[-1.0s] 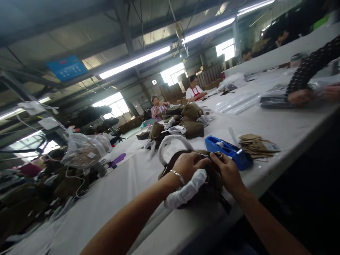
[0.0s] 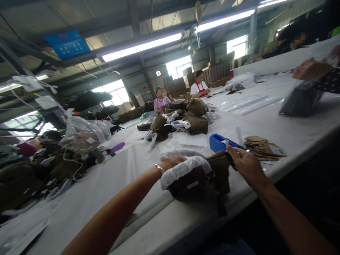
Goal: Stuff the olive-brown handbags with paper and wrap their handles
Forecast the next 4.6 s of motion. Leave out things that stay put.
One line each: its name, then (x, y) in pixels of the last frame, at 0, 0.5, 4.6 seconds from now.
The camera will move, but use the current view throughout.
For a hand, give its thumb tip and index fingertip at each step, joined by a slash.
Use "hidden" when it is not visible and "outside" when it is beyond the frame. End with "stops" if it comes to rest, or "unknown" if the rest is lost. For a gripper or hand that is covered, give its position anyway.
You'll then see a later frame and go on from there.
olive-brown handbag with white-wrapped handles: (198, 178) (201, 177) (183, 183)
left hand: (194, 168)/(189, 170) (163, 169)/(154, 177) unknown
right hand: (226, 146)/(228, 160) (236, 148)/(237, 156) (182, 193)/(190, 166)

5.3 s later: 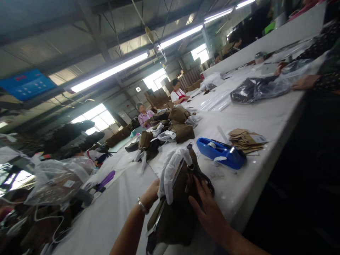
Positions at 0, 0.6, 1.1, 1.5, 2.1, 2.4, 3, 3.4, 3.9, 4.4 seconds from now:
olive-brown handbag with white-wrapped handles: (178, 202) (175, 207) (171, 219) (171, 224) (176, 221) (175, 232) (175, 232) (176, 228) (175, 234) (172, 237)
left hand: (173, 175)/(174, 175) (161, 172)/(157, 156) (149, 177)/(150, 168) (151, 185)/(152, 182) (163, 225)/(162, 207) (158, 207)/(149, 191) (143, 199)/(144, 177) (142, 202)/(142, 179) (151, 193)/(154, 178) (157, 211)/(157, 217)
right hand: (190, 195)/(193, 175) (205, 192)/(200, 181) (176, 173)/(171, 167) (171, 177)/(171, 176) (175, 173)/(177, 161) (173, 181)/(173, 170) (192, 181)/(188, 170) (181, 181)/(178, 183) (184, 183)/(172, 178) (181, 181)/(171, 173)

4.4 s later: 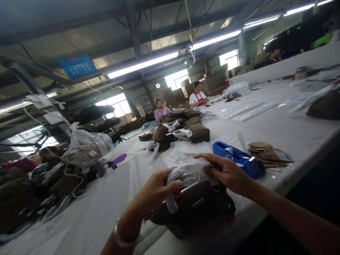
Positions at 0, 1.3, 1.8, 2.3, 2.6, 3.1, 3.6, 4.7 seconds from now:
olive-brown handbag with white-wrapped handles: (192, 205) hidden hidden (181, 196) (184, 188) (192, 190) (190, 196) (186, 192)
white serrated plastic tie strip: hidden hidden hidden hidden (203, 139) (196, 177) (194, 172) (191, 169)
right hand: (204, 167)/(195, 159) (195, 156)/(197, 157) (188, 157)/(189, 155) (192, 153)/(194, 152) (206, 144)/(205, 146) (199, 176)/(200, 185) (196, 169)/(193, 176) (196, 175)/(193, 166)

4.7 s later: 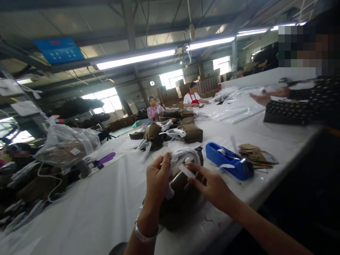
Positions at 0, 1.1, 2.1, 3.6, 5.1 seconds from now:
olive-brown handbag with white-wrapped handles: (182, 197) (177, 201) (178, 199) (175, 182) (167, 192)
white serrated plastic tie strip: (186, 171) (174, 153) (171, 147) (169, 173) (170, 171)
left hand: (170, 154)/(171, 166) (172, 151)/(173, 146) (177, 152)/(173, 144) (165, 167)/(163, 154) (197, 194)/(188, 183)
right hand: (192, 178)/(188, 167) (174, 154)/(176, 163) (178, 154)/(174, 152) (219, 178)/(210, 179) (202, 192)/(199, 194)

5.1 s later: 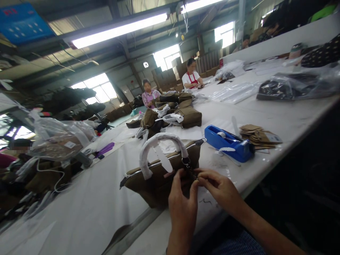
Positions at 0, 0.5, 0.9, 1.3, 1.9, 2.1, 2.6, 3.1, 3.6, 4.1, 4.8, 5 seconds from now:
olive-brown handbag with white-wrapped handles: (162, 181) (161, 181) (170, 183) (167, 182) (164, 182) (161, 183) (158, 179) (162, 183) (162, 181) (162, 177) stops
white serrated plastic tie strip: (164, 160) (163, 160) (161, 172) (164, 173) (171, 177) (165, 172) (161, 166) (168, 181) (163, 158) (162, 160) (163, 157) (164, 157)
left hand: (193, 182)/(184, 171) (191, 181)/(184, 167) (171, 162)/(172, 158) (176, 156)/(179, 156) (184, 160)/(179, 163) (185, 153)/(177, 155) (172, 153)/(165, 150) (182, 172)/(183, 168) (188, 170)/(182, 164) stops
right hand: (198, 180)/(195, 181) (201, 172)/(199, 176) (189, 150)/(188, 156) (189, 156)/(185, 156) (193, 163)/(191, 160) (192, 161)/(187, 158) (191, 170)/(188, 170) (206, 173)/(205, 174) (201, 168)/(197, 166) (197, 160)/(191, 160) stops

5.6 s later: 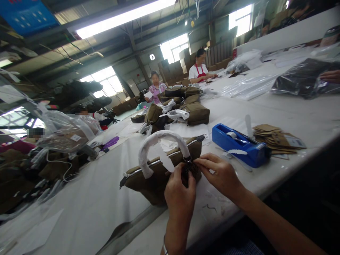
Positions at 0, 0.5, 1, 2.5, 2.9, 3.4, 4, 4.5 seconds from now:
left hand: (188, 174)/(185, 165) (187, 174)/(184, 162) (184, 172)/(183, 161) (182, 165)/(185, 164) (184, 169)/(185, 164) (192, 166)/(189, 163) (202, 171)/(201, 162) (196, 170)/(192, 163)
right hand: (200, 164)/(194, 162) (196, 163)/(194, 160) (196, 161)/(193, 160) (195, 165)/(192, 158) (196, 162)/(195, 162) (199, 162)/(198, 166) (208, 158)/(212, 162) (206, 162)/(206, 165)

